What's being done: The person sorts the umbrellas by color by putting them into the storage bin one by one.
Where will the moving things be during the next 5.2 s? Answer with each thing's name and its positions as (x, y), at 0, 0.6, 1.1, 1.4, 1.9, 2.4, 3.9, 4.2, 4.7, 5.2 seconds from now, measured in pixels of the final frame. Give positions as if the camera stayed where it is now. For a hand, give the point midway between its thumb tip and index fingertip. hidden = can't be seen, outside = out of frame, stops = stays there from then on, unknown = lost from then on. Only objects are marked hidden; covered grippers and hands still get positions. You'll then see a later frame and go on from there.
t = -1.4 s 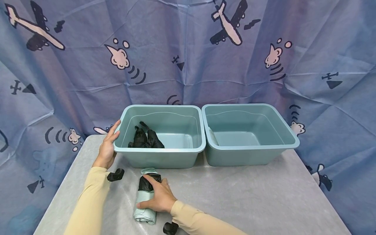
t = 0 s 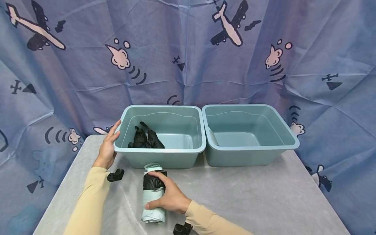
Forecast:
folded mint-green umbrella with black lining: (154, 196) (167, 201) (181, 196) (189, 187) (207, 166) (227, 137) (227, 132) (225, 134) (225, 135) (224, 136)
right hand: (153, 189) (166, 194) (181, 189) (190, 180) (209, 161) (228, 131) (226, 132) stops

